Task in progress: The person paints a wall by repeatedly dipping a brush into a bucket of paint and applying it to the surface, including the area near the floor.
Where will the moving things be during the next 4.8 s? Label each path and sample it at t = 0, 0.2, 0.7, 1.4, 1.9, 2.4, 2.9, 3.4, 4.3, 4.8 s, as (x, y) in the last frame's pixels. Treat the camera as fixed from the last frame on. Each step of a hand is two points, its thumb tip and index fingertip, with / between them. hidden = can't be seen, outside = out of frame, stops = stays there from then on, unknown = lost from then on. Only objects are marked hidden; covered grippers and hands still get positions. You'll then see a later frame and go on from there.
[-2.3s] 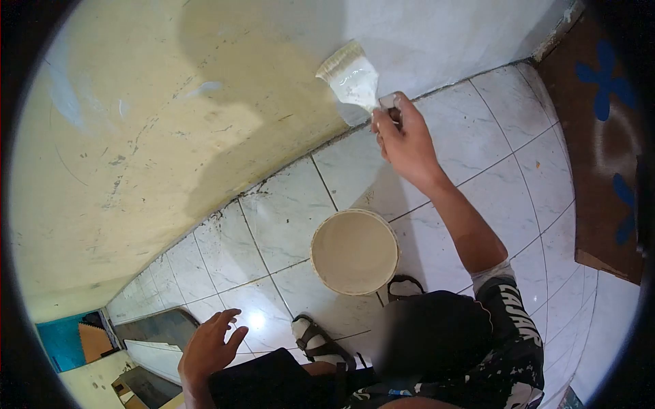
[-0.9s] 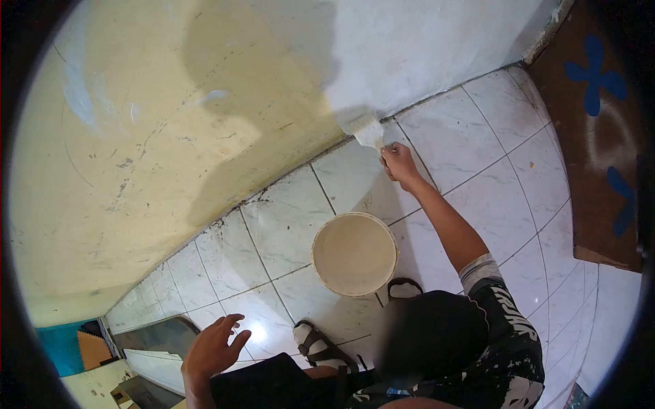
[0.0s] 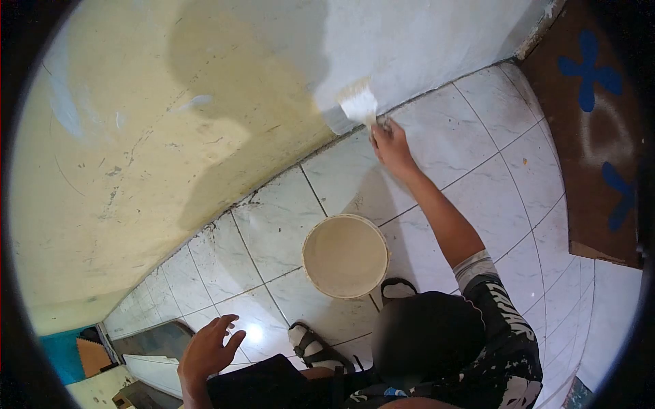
wide white paintbrush: (362, 109) (379, 131) (411, 23) (377, 111) (355, 112) (362, 143) (353, 116) (371, 132) (387, 116) outside
left hand: (243, 334)/(235, 320) (243, 335)/(234, 321) (244, 331)/(236, 316) (243, 337)/(235, 322) (241, 331)/(233, 316) (238, 332)/(231, 318) (240, 327)/(232, 314) (238, 331)/(230, 318) (240, 340)/(231, 325) (259, 350)/(250, 325)
right hand: (372, 126)/(375, 134) (385, 140)/(387, 147) (431, 48)/(429, 60) (384, 126)/(386, 132) (363, 130)/(365, 135) (367, 152)/(370, 159) (365, 139)/(366, 147) (378, 139)/(381, 147) (397, 126)/(396, 133) outside

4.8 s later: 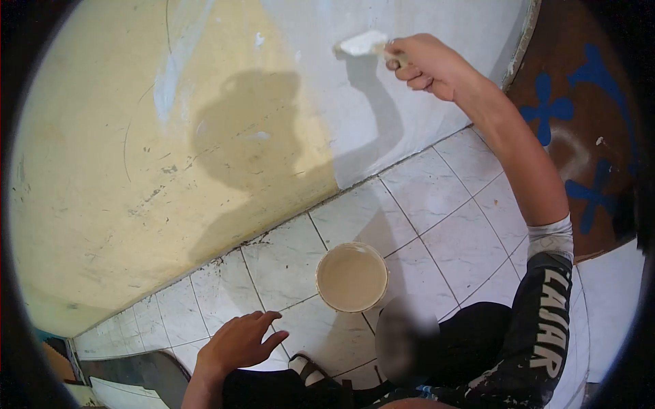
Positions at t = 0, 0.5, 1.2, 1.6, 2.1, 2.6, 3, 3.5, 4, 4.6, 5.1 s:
wide white paintbrush: (372, 45) (362, 141) (344, 267) (343, 281) (344, 281) (346, 285) (350, 273) (365, 269) (365, 260) (350, 202) (346, 203)
left hand: (287, 336)/(276, 318) (265, 339)/(257, 323) (254, 344)/(248, 327) (255, 346)/(250, 326) (254, 346)/(249, 329) (255, 346)/(250, 329) (256, 345)/(251, 328) (261, 340)/(256, 323) (264, 338)/(259, 319) (265, 328)/(260, 314) (271, 310)/(268, 297)
right hand: (388, 48)/(391, 62) (373, 150)/(374, 160) (368, 257)/(364, 249) (362, 282)/(349, 282) (350, 285)/(353, 279) (355, 283)/(354, 280) (363, 263)/(364, 259) (384, 256)/(392, 262) (386, 253)/(391, 259) (366, 204)/(368, 213) (355, 209)/(356, 218)

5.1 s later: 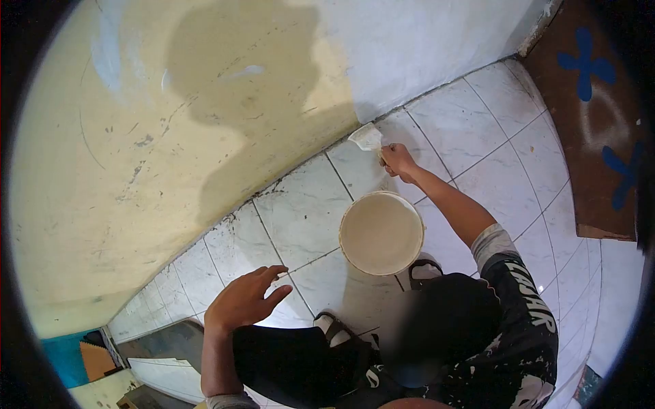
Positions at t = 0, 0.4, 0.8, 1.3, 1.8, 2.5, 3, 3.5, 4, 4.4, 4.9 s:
wide white paintbrush: (369, 141) (365, 138) (354, 121) (363, 109) (371, 135) (356, 119) (341, 57) (364, 126) outside (368, 132) outside
left hand: (290, 289)/(284, 270) (290, 281)/(285, 264) (288, 283)/(283, 266) (283, 288)/(277, 269) (283, 280)/(279, 265) (281, 285)/(276, 269) (274, 298)/(268, 279) (276, 300)/(270, 281) (275, 308)/(267, 287) stops
right hand: (381, 148)/(382, 159) (376, 144)/(376, 156) (366, 126)/(368, 138) (382, 129)/(385, 139) (379, 140)/(381, 149) (368, 127)/(370, 138) (361, 76)/(364, 92) (372, 134)/(376, 145) outside/(357, 17) (376, 140)/(380, 150) outside/(357, 10)

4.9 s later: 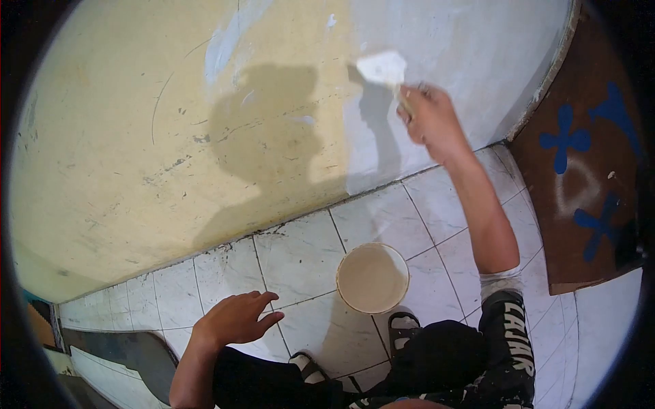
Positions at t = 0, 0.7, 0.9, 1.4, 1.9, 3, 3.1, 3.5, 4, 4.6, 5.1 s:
wide white paintbrush: (388, 72) (390, 167) (398, 122) (403, 89) (383, 158) (391, 197) (393, 209) (375, 236) (348, 241) (356, 208) (350, 188)
white paint bucket: (372, 278) (372, 278) (372, 278) (372, 278) (372, 278) (372, 278) (372, 278) (361, 289) (321, 304) stops
left hand: (282, 315)/(273, 299) (281, 317)/(273, 301) (282, 319)/(273, 304) (280, 314)/(272, 299) (285, 316)/(275, 301) (280, 323)/(271, 305) (279, 321)/(271, 305) (279, 318)/(272, 302) (288, 331)/(288, 309) (243, 329)/(237, 315) (253, 320)/(247, 304)
right hand: (403, 85)/(400, 102) (398, 174)/(399, 185) (408, 127)/(408, 144) (419, 108)/(415, 117) (392, 167)/(394, 180) (400, 204)/(404, 211) (402, 220)/(407, 225) (388, 246)/(386, 249) (358, 249)/(359, 260) (358, 215)/(360, 222) (355, 196)/(358, 204)

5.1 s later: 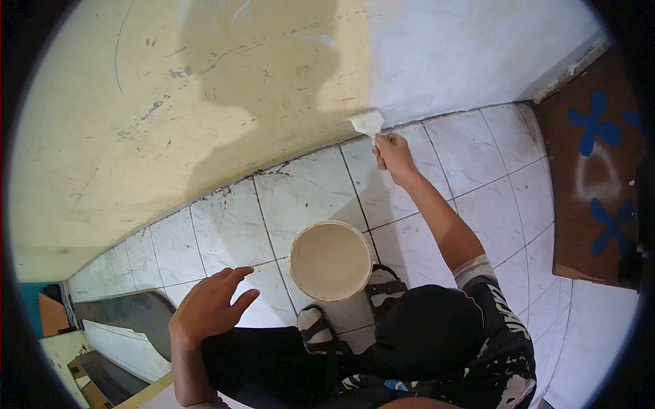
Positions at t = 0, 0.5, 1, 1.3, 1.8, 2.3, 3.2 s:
wide white paintbrush: (369, 126) (364, 121) (365, 147) (365, 136) (330, 121) (321, 267) (319, 258)
left hand: (255, 294)/(247, 271) (248, 288)/(241, 270) (248, 291)/(240, 272) (250, 291)/(242, 273) (255, 306)/(249, 283) (253, 331)/(245, 307) (244, 332)/(239, 309)
right hand: (375, 135)/(377, 145) (369, 136)/(371, 146) (369, 155)/(370, 164) (370, 143)/(371, 152) (358, 142)/(363, 139) (339, 269)/(327, 263) (332, 261)/(332, 258)

